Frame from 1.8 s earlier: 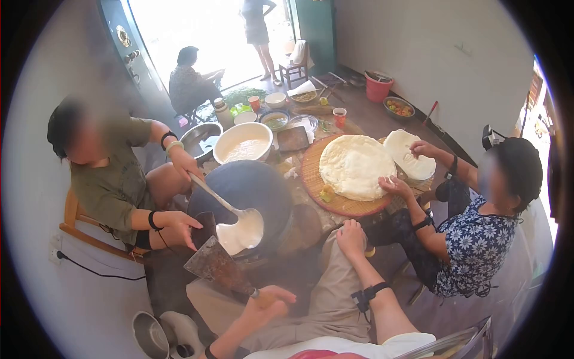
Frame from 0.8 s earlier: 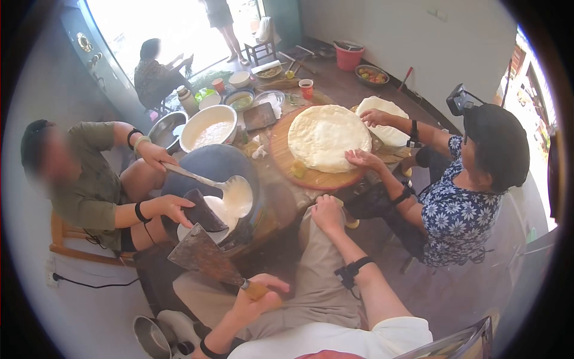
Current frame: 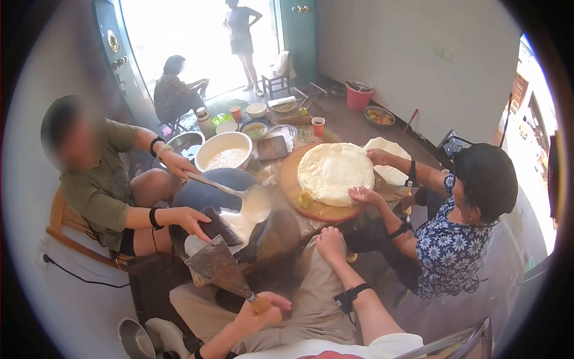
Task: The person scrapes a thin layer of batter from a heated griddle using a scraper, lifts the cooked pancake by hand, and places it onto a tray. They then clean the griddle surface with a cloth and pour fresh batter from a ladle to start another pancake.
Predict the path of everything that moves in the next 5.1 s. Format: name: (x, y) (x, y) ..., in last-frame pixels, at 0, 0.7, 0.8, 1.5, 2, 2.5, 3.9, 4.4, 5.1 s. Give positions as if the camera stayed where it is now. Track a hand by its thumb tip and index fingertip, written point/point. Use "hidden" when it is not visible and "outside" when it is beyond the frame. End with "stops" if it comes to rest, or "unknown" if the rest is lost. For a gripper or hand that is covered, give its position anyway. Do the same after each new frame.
metal spatula with wooden handle: (227, 274) (218, 291) (218, 289) (244, 289) (259, 279) (246, 283) (303, 281) (343, 267) (334, 260)
left hand: (278, 311)/(285, 304) (265, 319)/(271, 316) (263, 320)/(269, 315) (280, 328)/(282, 322) (294, 309)/(293, 303) (273, 323)/(275, 319) (224, 350)/(231, 332) (265, 334)/(277, 322) (260, 334)/(267, 327)
right hand: (320, 237)/(324, 235) (315, 238)/(318, 234) (316, 237)/(319, 233) (318, 237)/(320, 229) (315, 243)/(316, 236) (315, 285)/(314, 280) (300, 297)/(295, 300) (341, 275)/(338, 277) (328, 267)/(332, 266)

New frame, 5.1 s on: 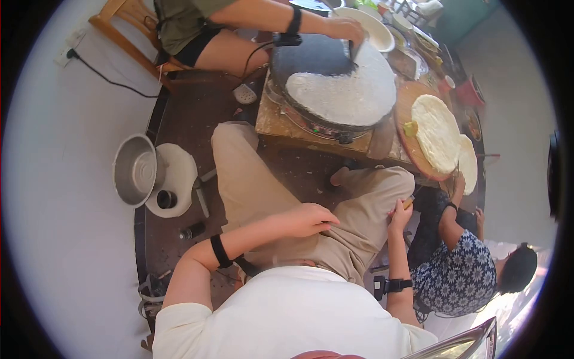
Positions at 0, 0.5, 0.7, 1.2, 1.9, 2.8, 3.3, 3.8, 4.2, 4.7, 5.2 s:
metal spatula with wooden handle: (414, 197) (412, 186) (413, 185) (410, 180) (413, 173) (405, 104) stops
left hand: (327, 228)/(337, 224) (333, 221)/(343, 216) (339, 211)/(353, 201) (328, 19)/outside (317, 186)/(328, 150) (329, 202)/(341, 174) (335, 199)/(352, 185) (364, 210)/(379, 204) (357, 212)/(373, 210) (350, 210)/(361, 207) (344, 207)/(355, 203)
right hand: (399, 199)/(402, 200) (395, 198)/(397, 200) (395, 197)/(397, 199) (394, 194)/(396, 197) (401, 188)/(402, 191) (408, 109)/(412, 110) (410, 128)/(416, 122) (410, 172)/(426, 170) (396, 176)/(416, 167) (392, 147)/(401, 146) (385, 140)/(400, 145)

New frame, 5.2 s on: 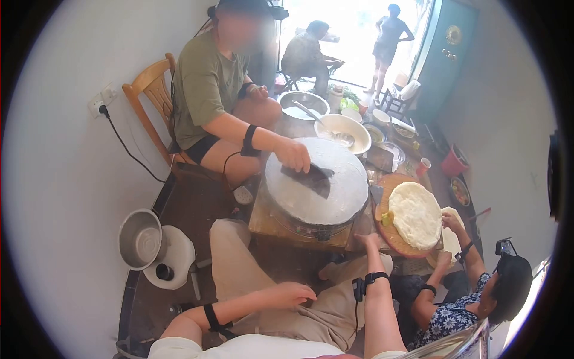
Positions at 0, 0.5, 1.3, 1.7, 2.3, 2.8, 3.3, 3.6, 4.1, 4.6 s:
brown half-moon wooden scraper: (363, 226) (370, 233) (404, 249) (403, 249) (399, 248) stops
left hand: (305, 301)/(315, 298) (280, 271)/(289, 265) (228, 247)/(229, 231) (231, 243)/(230, 232) (232, 237)/(230, 232) stops
right hand: (356, 237)/(372, 239) (376, 234)/(372, 235) (407, 249)/(399, 251) (405, 250)/(398, 253) (403, 249)/(396, 251) stops

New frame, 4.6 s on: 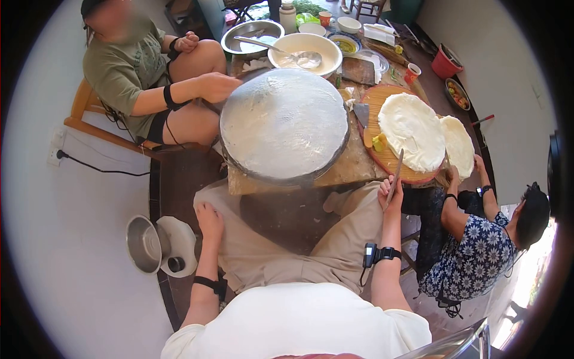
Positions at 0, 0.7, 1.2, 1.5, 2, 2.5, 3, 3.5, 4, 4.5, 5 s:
brown half-moon wooden scraper: (395, 179) (394, 179) (396, 180) (396, 180) (351, 214) (290, 226) (244, 213) (243, 211) (229, 214) (238, 211) (229, 220)
partly eaten yellow-green pear: (379, 142) (379, 142) (379, 142) (379, 142) (379, 142) (379, 142) (378, 141) (394, 131) (414, 268) (428, 255) (370, 149)
left hand: (215, 212)/(212, 208) (215, 212)/(211, 208) (215, 212)/(211, 208) (216, 213)/(212, 209) (281, 242)/(281, 235) (289, 248)/(288, 246) (249, 232)/(254, 238) (248, 232)/(253, 234) (238, 237)/(249, 238) (246, 237)/(257, 238) (237, 244)/(245, 238)
right hand: (400, 177)/(392, 182) (399, 177)/(391, 182) (404, 178)/(393, 183) (404, 177)/(394, 181) (353, 221)/(348, 212) (341, 198)/(341, 190) (377, 138)/(385, 138) (405, 134)/(396, 118) (438, 280)/(426, 244) (454, 258)/(450, 227) (378, 157)/(375, 134)

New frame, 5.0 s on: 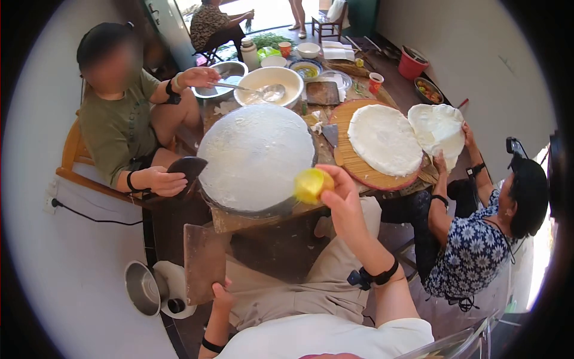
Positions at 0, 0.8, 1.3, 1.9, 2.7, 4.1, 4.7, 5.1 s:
brown half-moon wooden scraper: (205, 264) (205, 271) (210, 261) (217, 260) (224, 268) (241, 279) (247, 262) (273, 199)
partly eaten yellow-green pear: (313, 186) (354, 169) stops
left hand: (213, 285)/(224, 279) (213, 291)/(223, 284) (217, 282)/(229, 279) (220, 282)/(236, 278) (229, 289)/(240, 281) (247, 302)/(250, 287) (254, 286)/(253, 270) (286, 259)/(283, 257)
right hand: (320, 193)/(319, 168) (361, 169)/(371, 165) (360, 215)/(378, 204) (361, 210)/(375, 203) unknown

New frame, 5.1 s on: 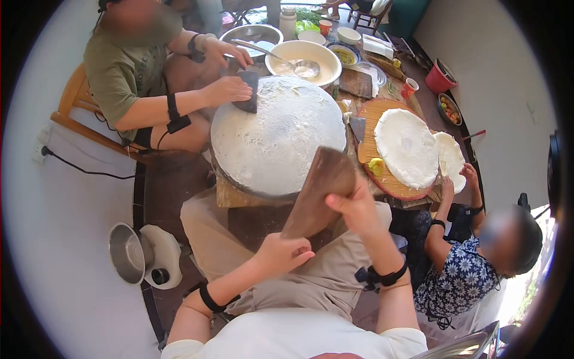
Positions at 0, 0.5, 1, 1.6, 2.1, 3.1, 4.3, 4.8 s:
brown half-moon wooden scraper: (320, 192) (282, 73) (301, 77) (350, 111) (354, 166) (312, 89) (359, 149) (311, 207)
left hand: (308, 255)/(304, 251) (221, 242)/(219, 242) (222, 236)/(220, 237) (218, 240)/(217, 240) (219, 241)/(218, 241) (218, 242)/(217, 243) (217, 240)/(216, 242) (219, 251)/(221, 252)
right hand: (326, 197)/(327, 170) (290, 71)/(286, 72) (308, 75)/(303, 76) (351, 114)/(347, 112) (345, 168)/(346, 161) (323, 89)/(313, 87) (353, 156)/(350, 153) (290, 205)/(292, 202)

